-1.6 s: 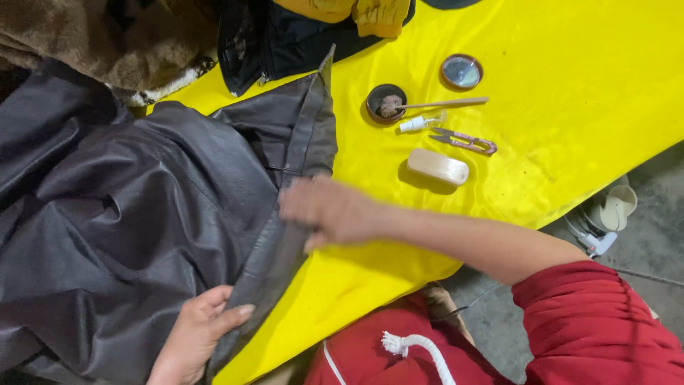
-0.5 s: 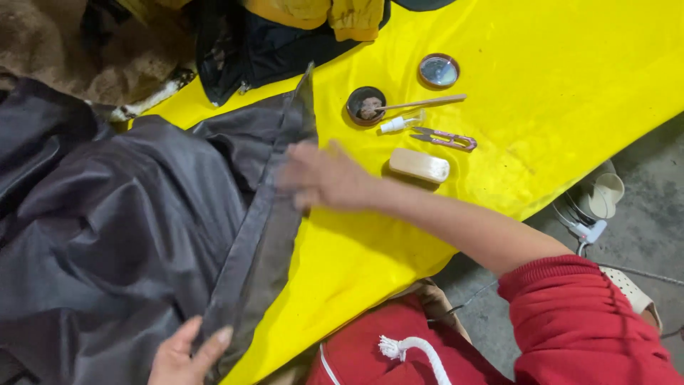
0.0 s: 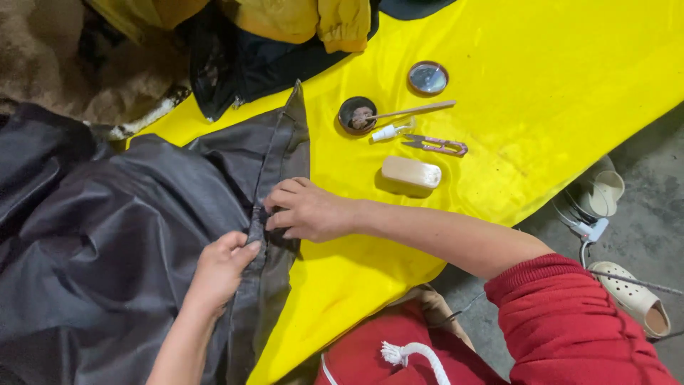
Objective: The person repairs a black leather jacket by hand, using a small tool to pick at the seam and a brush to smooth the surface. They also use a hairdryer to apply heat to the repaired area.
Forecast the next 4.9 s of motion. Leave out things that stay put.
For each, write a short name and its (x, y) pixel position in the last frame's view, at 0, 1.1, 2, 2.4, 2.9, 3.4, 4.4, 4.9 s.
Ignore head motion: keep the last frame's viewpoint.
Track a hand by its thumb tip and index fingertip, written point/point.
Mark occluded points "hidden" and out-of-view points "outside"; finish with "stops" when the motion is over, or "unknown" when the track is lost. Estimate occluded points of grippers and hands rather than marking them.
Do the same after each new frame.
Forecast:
black leather jacket: (128, 257) (160, 240) (151, 245) (145, 243) (149, 242) (163, 222) (147, 229) (136, 232)
small wooden brush: (411, 173) (411, 173) (289, 187) (280, 171) (302, 178) (323, 160) (344, 159) (344, 159)
metal thread snips: (436, 145) (436, 145) (436, 145) (436, 145) (436, 145) (436, 145) (348, 173) (284, 192)
left hand: (257, 244)/(247, 247) (274, 274)/(262, 262) (285, 257)/(286, 252) (284, 258)/(286, 258) (295, 243)/(280, 232) (275, 213)/(279, 206) (279, 207)/(279, 208) (279, 214)/(280, 207)
right hand: (283, 232)/(270, 226) (289, 222)/(271, 164) (293, 209)/(274, 197) (276, 205)/(263, 190) (292, 199)/(297, 179) (315, 194)/(315, 166) (338, 173)/(317, 156) (283, 206)/(263, 185)

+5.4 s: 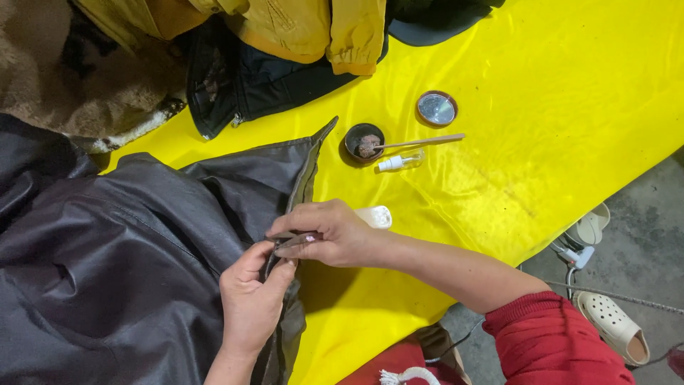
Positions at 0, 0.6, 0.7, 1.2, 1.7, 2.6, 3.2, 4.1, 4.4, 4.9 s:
metal thread snips: (299, 240) (332, 168) (303, 227) (306, 233) (302, 235) (299, 254) (297, 266) (302, 235) (294, 232) (294, 231)
left hand: (292, 257)/(294, 246) (293, 254)/(291, 246) (291, 255)/(285, 241) (283, 249)/(278, 241) (285, 250)/(278, 244) (290, 249)/(286, 245) (254, 236)/(255, 232) (280, 249)/(262, 232) (283, 250)/(267, 231) (292, 255)/(288, 234)
right hand: (282, 254)/(273, 234) (305, 189)/(298, 184) (290, 235)/(281, 211) (292, 247)/(279, 224) (293, 244)/(280, 223) (293, 202)/(297, 193) (292, 244)/(277, 237) (292, 247)/(277, 228) (291, 242)/(279, 224) (282, 247)/(268, 216)

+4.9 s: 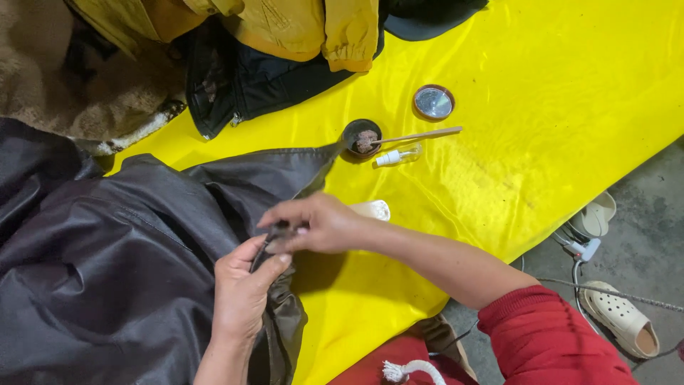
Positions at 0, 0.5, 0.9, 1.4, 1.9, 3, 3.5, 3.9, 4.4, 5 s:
black leather jacket: (128, 265) (129, 263) (127, 265) (126, 267) (125, 269) (124, 272) (132, 266) (126, 269) (117, 274) (120, 272)
metal thread snips: (289, 231) (322, 152) (323, 143) (298, 249) (289, 278) (284, 228) (293, 192) (321, 141) (265, 141) (286, 211)
left hand: (288, 255)/(284, 234) (262, 252)/(258, 233) (259, 246)/(255, 236) (251, 236)/(256, 227) (256, 232)/(263, 227) (279, 255)/(273, 238) (289, 256)/(283, 234) (249, 253)/(252, 230) (259, 240)/(270, 235) (235, 236)/(248, 237)
right hand: (277, 247)/(263, 217) (302, 163)/(293, 148) (298, 151)/(316, 151) (294, 226)/(264, 224) (285, 253)/(285, 261) (280, 246)/(268, 227) (289, 198)/(273, 186) (306, 151)/(298, 123) (246, 145)/(240, 138) (261, 232)/(265, 207)

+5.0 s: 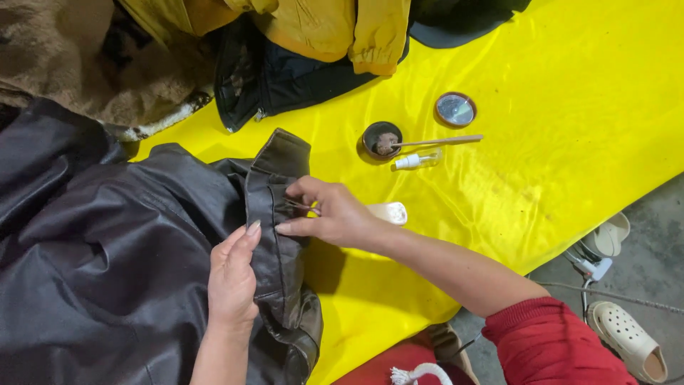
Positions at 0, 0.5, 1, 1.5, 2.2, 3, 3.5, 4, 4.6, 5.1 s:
metal thread snips: (307, 207) (310, 194) (297, 229) (289, 224) (304, 191) (320, 156) (318, 155) (313, 209) (310, 227) (316, 234)
left hand: (256, 229)/(267, 231) (259, 225)/(275, 226) (283, 242)/(273, 225) (290, 243)/(277, 227) (296, 248)/(285, 220) (296, 238)/(297, 222) (296, 242)/(294, 232) (280, 247)/(284, 231) (283, 257)/(281, 236) (278, 255)/(277, 233)
right hand: (282, 226)/(286, 202) (285, 223)/(289, 207) (290, 242)/(271, 218) (291, 228)/(276, 216) (288, 190)/(270, 181) (297, 169)/(302, 170) (300, 172)/(297, 139) (313, 220)/(283, 206) (300, 245)/(277, 214) (310, 257)/(276, 210)

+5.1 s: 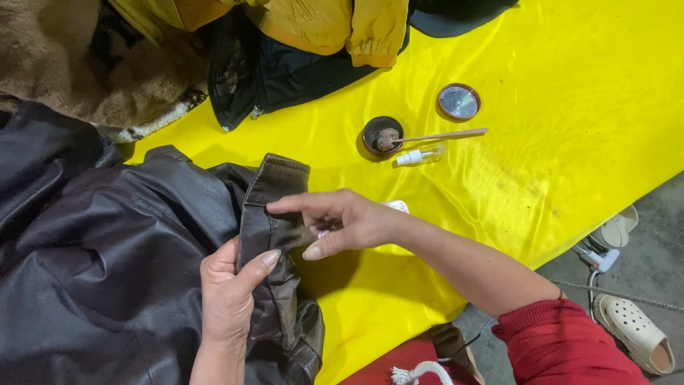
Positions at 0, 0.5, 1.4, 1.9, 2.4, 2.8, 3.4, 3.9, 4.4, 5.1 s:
black leather jacket: (144, 257) (148, 253) (153, 249) (148, 253) (147, 252) (149, 251) (150, 248) (155, 248) (157, 247) (150, 259)
metal thread snips: (315, 232) (320, 173) (312, 165) (298, 207) (291, 218) (303, 186) (339, 137) (321, 168) (410, 161) (448, 207)
left hand: (278, 253)/(276, 231) (286, 255)/(285, 231) (288, 243)/(288, 220) (281, 231)/(279, 218) (286, 238)/(285, 224) (280, 228)/(286, 216) (307, 248)/(308, 247) (259, 225)/(267, 223) (255, 221)/(260, 222) (248, 221)/(258, 230)
right hand: (310, 256)/(273, 208) (292, 191)/(296, 194) (286, 179)/(306, 183) (301, 218)/(284, 193) (291, 227)/(278, 212) (296, 200)/(285, 178) (313, 152)/(317, 136) (296, 188)/(292, 162) (399, 174)/(388, 157) (282, 231)/(280, 207)

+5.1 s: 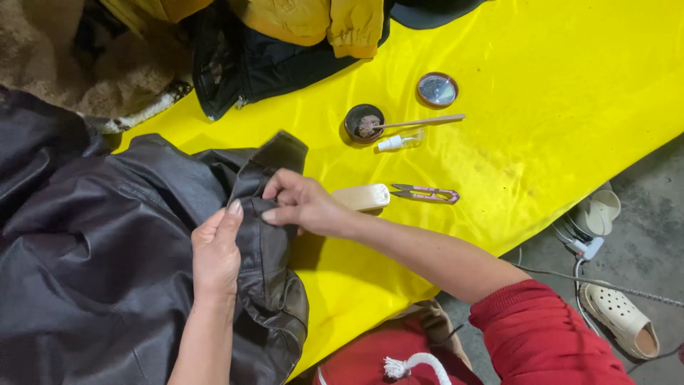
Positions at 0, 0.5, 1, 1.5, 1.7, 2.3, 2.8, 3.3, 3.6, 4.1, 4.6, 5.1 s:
black leather jacket: (134, 248) (130, 251) (126, 252) (112, 268) (106, 262) (134, 256) (121, 248) (107, 254) (99, 269) (102, 265) (92, 270) (91, 270)
left hand: (232, 211)/(242, 220) (269, 251)/(270, 239) (232, 279)/(223, 268) (253, 320)/(247, 294) (233, 329)/(214, 304) (244, 379)/(251, 334) (235, 253)/(202, 209) (264, 287)/(235, 236) (274, 309)/(252, 265) (213, 336)/(214, 315) (166, 338)/(152, 317) (181, 336)/(188, 319)
right hand: (263, 218)/(261, 194) (280, 175)/(276, 164) (264, 246)/(249, 205) (326, 193)/(316, 198) (272, 149)/(246, 150) (290, 212)/(277, 205) (243, 209)/(213, 170) (278, 219)/(263, 179) (278, 276)/(255, 227) (300, 256)/(264, 236) (265, 177)/(271, 165) (272, 257)/(247, 225)

